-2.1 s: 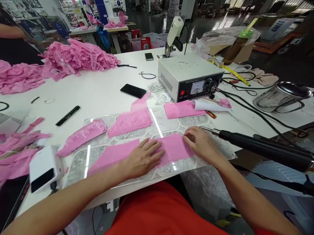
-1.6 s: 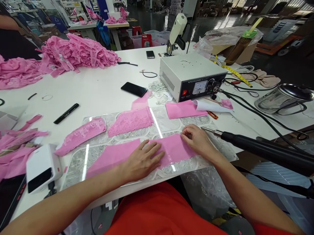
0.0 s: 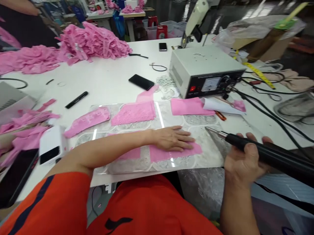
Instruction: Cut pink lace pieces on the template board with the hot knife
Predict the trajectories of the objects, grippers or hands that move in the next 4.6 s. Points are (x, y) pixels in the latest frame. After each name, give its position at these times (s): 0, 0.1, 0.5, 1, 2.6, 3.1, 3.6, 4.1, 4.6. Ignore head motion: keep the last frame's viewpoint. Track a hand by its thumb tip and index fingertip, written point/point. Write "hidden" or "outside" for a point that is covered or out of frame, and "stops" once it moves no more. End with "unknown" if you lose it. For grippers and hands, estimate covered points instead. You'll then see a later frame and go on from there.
black-handled hot knife: hidden (275, 156) (305, 178) (296, 173) hidden (208, 172) (194, 172) (190, 170) (174, 167)
left hand: (183, 151)/(192, 149) (182, 150)/(191, 148) (182, 150)/(191, 147) (182, 151)/(191, 149) (163, 149)/(171, 144) (159, 155)/(169, 148) (159, 156)/(169, 149) (158, 151)/(166, 144) (127, 166)/(137, 157)

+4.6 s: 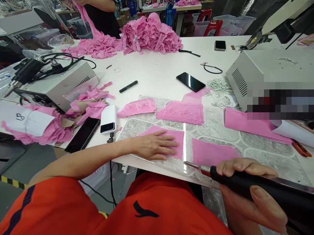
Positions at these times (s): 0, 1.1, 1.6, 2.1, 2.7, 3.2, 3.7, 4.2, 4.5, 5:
black-handled hot knife: (269, 193) (241, 176) (214, 165) (188, 156) (153, 146) (148, 145) (191, 130) (188, 124) (187, 124) (179, 128)
left hand: (166, 160)/(175, 155) (152, 145)/(164, 143) (129, 140)/(143, 142) (128, 143)/(143, 146) (130, 142)/(142, 145) (130, 143)/(142, 146) (131, 146)/(142, 147) (131, 150)/(140, 147) (130, 151)/(140, 148) (129, 154)/(138, 150)
right hand: (253, 187)/(249, 174) (236, 171)/(237, 163) unknown

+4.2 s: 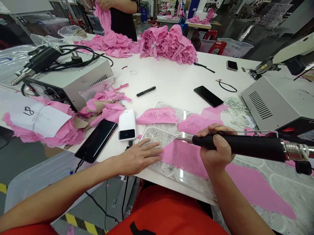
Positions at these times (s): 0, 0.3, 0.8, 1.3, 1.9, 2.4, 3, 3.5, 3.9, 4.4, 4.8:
black-handled hot knife: (240, 146) (239, 146) (233, 150) (230, 148) (224, 151) (216, 154) (238, 150) (274, 155) (263, 152) (262, 149) (285, 157)
left hand: (150, 161)/(161, 158) (150, 161)/(161, 159) (150, 166)/(159, 162) (149, 166)/(159, 162) (148, 168)/(158, 164) (147, 170)/(156, 165) (146, 167)/(158, 163) (163, 162)/(171, 153) (162, 161)/(171, 152) (162, 159)/(171, 152) (161, 159)/(171, 152)
right hand: (213, 136)/(216, 132) (210, 136)/(213, 135) (206, 142)/(209, 138) (203, 141)/(207, 139) (198, 144)/(201, 142) (190, 147)/(192, 144) (208, 143)/(210, 139) (240, 144)/(242, 142) (229, 141)/(233, 138) (231, 139)/(234, 138) (250, 147)/(252, 143)

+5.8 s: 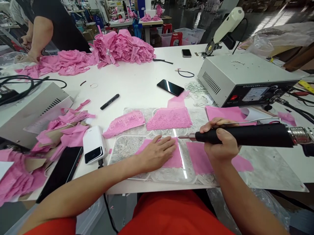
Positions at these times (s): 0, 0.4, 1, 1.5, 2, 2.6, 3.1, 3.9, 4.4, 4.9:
black-handled hot knife: (245, 136) (242, 135) (239, 135) (253, 137) (250, 139) (257, 142) (258, 150) (275, 137) (269, 136) (264, 135)
left hand: (172, 153)/(176, 147) (173, 154)/(177, 147) (173, 153)/(176, 148) (173, 153)/(176, 149) (171, 154)/(178, 150) (172, 154)/(177, 151) (173, 154)/(177, 152) (189, 167)/(194, 157) stops
right hand: (216, 131)/(218, 126) (214, 131)/(216, 126) (211, 132)/(214, 127) (221, 134)/(222, 129) (220, 137)/(221, 133) (228, 139)/(226, 136) (223, 148)/(223, 144) (241, 134)/(240, 129) (235, 134)/(236, 128) (233, 133)/(233, 128)

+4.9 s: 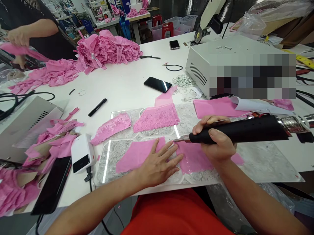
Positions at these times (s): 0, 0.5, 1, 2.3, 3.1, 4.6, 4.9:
black-handled hot knife: (239, 131) (302, 129) outside outside outside outside outside
left hand: (177, 168)/(182, 156) (176, 166)/(182, 155) (174, 162)/(180, 152) (176, 169)/(185, 159) (174, 169)/(185, 160) unknown
right hand: (210, 131)/(210, 125) (259, 125)/(260, 118) (278, 131)/(281, 126) outside outside (297, 143)/(297, 135) (293, 141)/(291, 134)

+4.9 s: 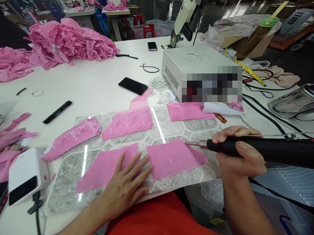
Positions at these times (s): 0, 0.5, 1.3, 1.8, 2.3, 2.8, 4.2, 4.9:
pink tapered lace piece: (174, 158) (174, 158) (174, 158) (174, 158) (174, 158) (174, 158) (174, 158) (180, 161)
left hand: (144, 182)/(153, 167) (147, 186)/(154, 170) (151, 192)/(156, 172) (152, 196)/(156, 174) (153, 204)/(157, 180) (153, 206)/(158, 183) (147, 183)/(159, 176) (203, 156)/(204, 159)
right hand: (237, 144)/(236, 138) (236, 147)/(235, 140) (212, 145)/(212, 137) (196, 145)/(196, 136) (196, 150)/(195, 142) (181, 156)/(182, 148) (252, 164)/(249, 158) (283, 182)/(284, 166)

